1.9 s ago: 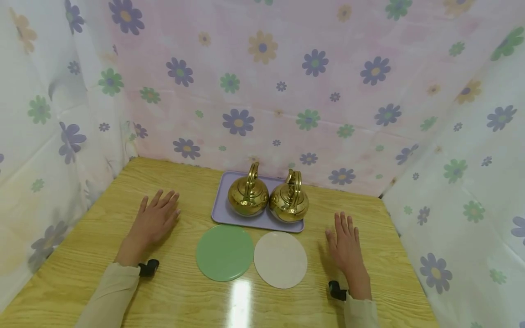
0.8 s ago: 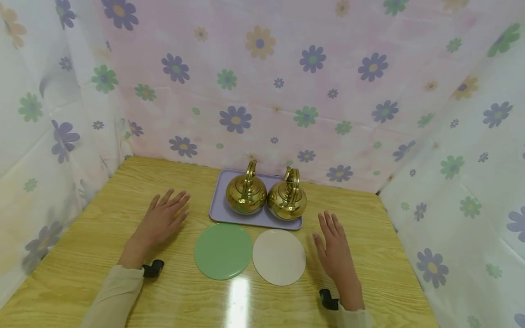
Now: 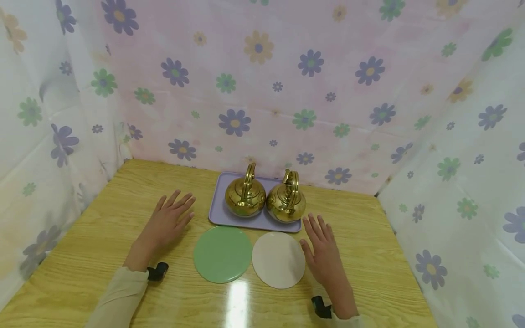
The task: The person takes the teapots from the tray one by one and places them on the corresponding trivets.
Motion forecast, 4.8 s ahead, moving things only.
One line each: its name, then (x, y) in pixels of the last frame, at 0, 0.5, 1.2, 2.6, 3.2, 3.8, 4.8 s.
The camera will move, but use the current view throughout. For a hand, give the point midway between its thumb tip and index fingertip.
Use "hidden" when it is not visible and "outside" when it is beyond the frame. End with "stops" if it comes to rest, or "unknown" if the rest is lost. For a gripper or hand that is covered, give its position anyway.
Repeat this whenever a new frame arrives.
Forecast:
left hand: (189, 206) (191, 207) (197, 210) (207, 210) stops
right hand: (296, 230) (282, 230) (263, 229) (247, 212) (243, 201) (245, 191) (241, 179)

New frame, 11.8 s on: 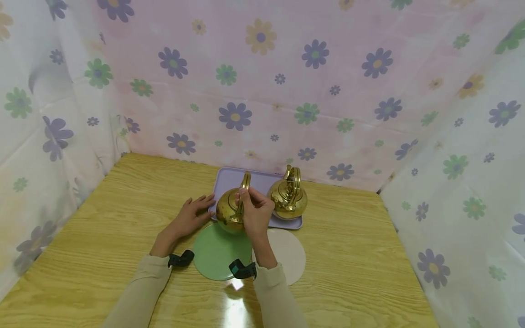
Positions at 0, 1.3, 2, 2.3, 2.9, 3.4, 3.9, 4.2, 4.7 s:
gold metal teapot: (236, 210) (234, 214) (233, 218) (233, 221) (231, 223) (230, 227) (229, 231) (226, 235) (227, 237)
right hand: (235, 188) (233, 194) (232, 198) (232, 200) (230, 204) (229, 207) (228, 210) (224, 214) (226, 216)

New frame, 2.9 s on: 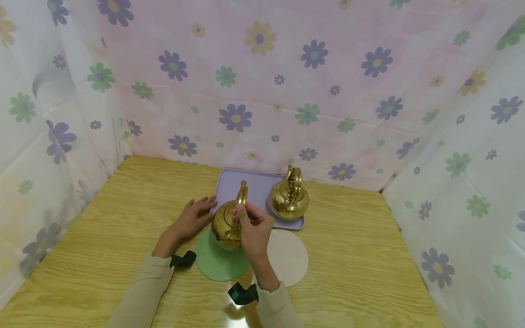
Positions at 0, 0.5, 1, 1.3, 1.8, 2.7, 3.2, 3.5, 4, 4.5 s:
gold metal teapot: (232, 224) (231, 227) (230, 232) (227, 236) (228, 237) (228, 241) (227, 244) (227, 245) (225, 248) (223, 249)
right hand: (231, 205) (230, 208) (229, 211) (225, 215) (227, 216) (226, 220) (225, 222) (224, 225) (222, 227) (221, 229)

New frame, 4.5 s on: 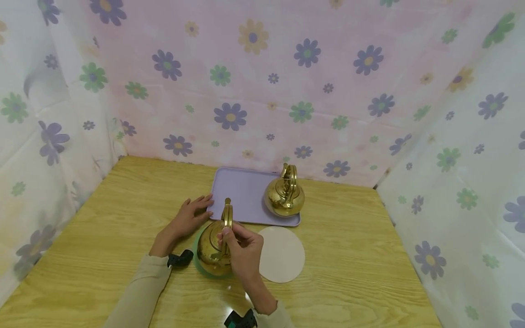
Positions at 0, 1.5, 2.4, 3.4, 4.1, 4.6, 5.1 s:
right hand: (218, 227) (211, 234) (209, 238) (216, 234) (251, 231) (279, 224) (301, 209)

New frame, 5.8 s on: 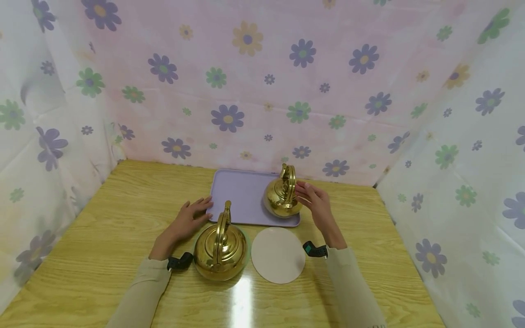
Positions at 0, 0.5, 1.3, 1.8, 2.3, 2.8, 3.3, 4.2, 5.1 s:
gold metal teapot: (284, 197) (283, 197) (282, 196) (283, 198) (283, 202) (283, 205) (283, 210) (282, 215) (282, 221)
right hand: (296, 183) (286, 178) (284, 176) (285, 177) (287, 182) (287, 186) (287, 191) (287, 198) (287, 204)

